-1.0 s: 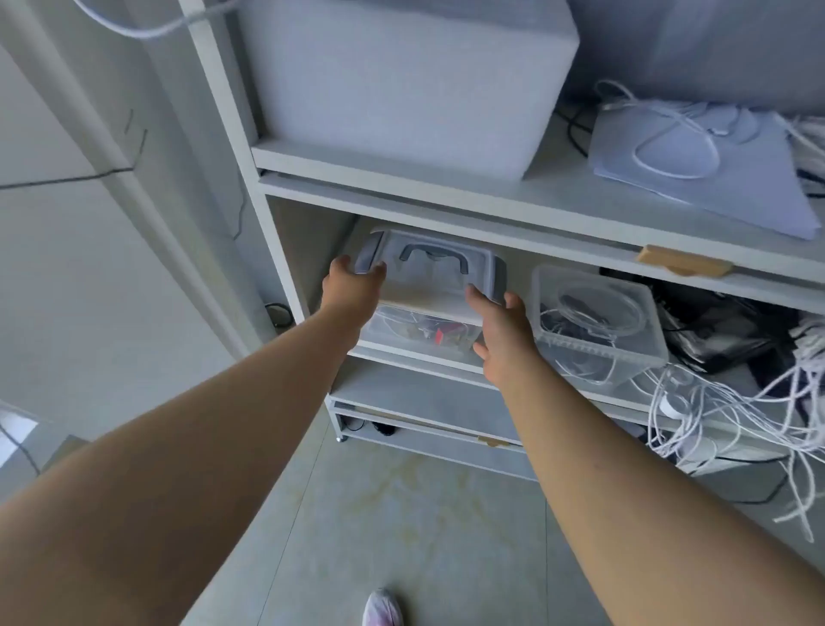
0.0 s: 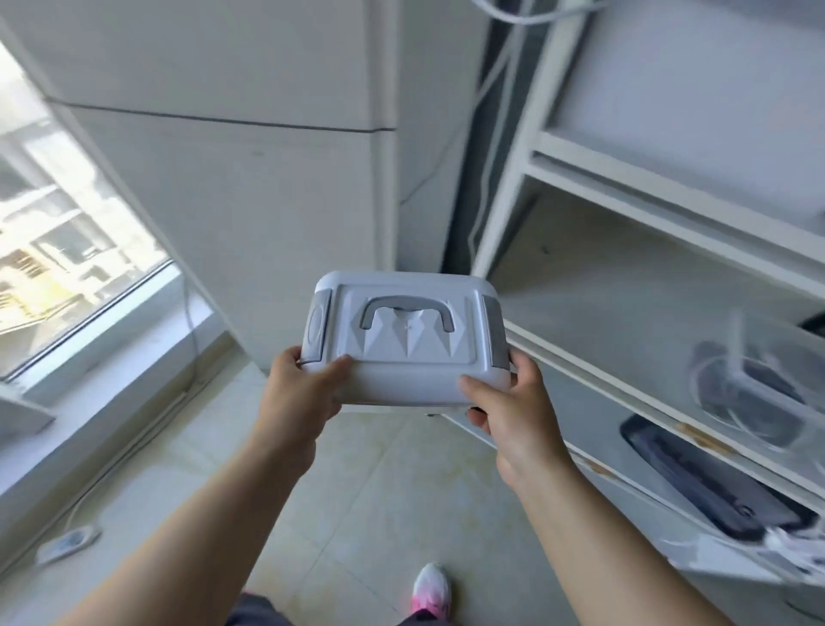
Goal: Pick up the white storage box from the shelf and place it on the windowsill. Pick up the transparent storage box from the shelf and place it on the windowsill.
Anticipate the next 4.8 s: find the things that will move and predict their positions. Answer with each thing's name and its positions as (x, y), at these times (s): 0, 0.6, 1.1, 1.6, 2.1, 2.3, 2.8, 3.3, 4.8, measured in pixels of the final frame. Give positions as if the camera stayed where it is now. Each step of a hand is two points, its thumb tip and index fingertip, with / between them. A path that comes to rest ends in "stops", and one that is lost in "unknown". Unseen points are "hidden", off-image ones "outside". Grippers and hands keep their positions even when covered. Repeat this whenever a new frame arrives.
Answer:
white storage box with gray handle: (405, 338) outside (26, 345) (72, 368) (72, 378) (58, 373) stops
transparent storage box with cables: (766, 385) (766, 385) (766, 385) (766, 385) (766, 385) (766, 385) (766, 385) (766, 385) (715, 374)
left hand: (348, 356)/(327, 352) outside outside (40, 392)/(36, 399) (38, 401)/(17, 412) outside outside outside/(27, 202) (772, 354)/(735, 357)
right hand: (464, 377)/(491, 344) (7, 338)/(58, 304) (41, 330)/(61, 308) (91, 352)/(92, 337) (96, 363)/(99, 347) (73, 343)/(89, 328) (9, 253)/(32, 257) (140, 199)/(171, 208) outside

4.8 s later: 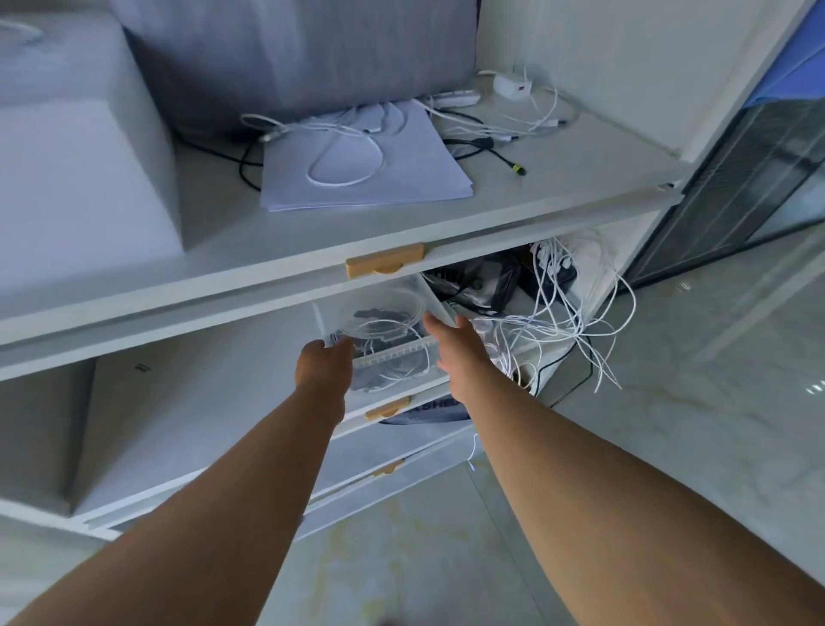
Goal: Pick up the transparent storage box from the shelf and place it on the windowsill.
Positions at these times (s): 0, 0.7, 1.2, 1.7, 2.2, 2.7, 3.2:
transparent storage box with cables: (383, 336) (338, 478) hidden hidden hidden hidden hidden
left hand: (347, 334)/(341, 347) (228, 514)/(226, 473) unknown
right hand: (426, 313)/(449, 314) (399, 432)/(410, 424) unknown

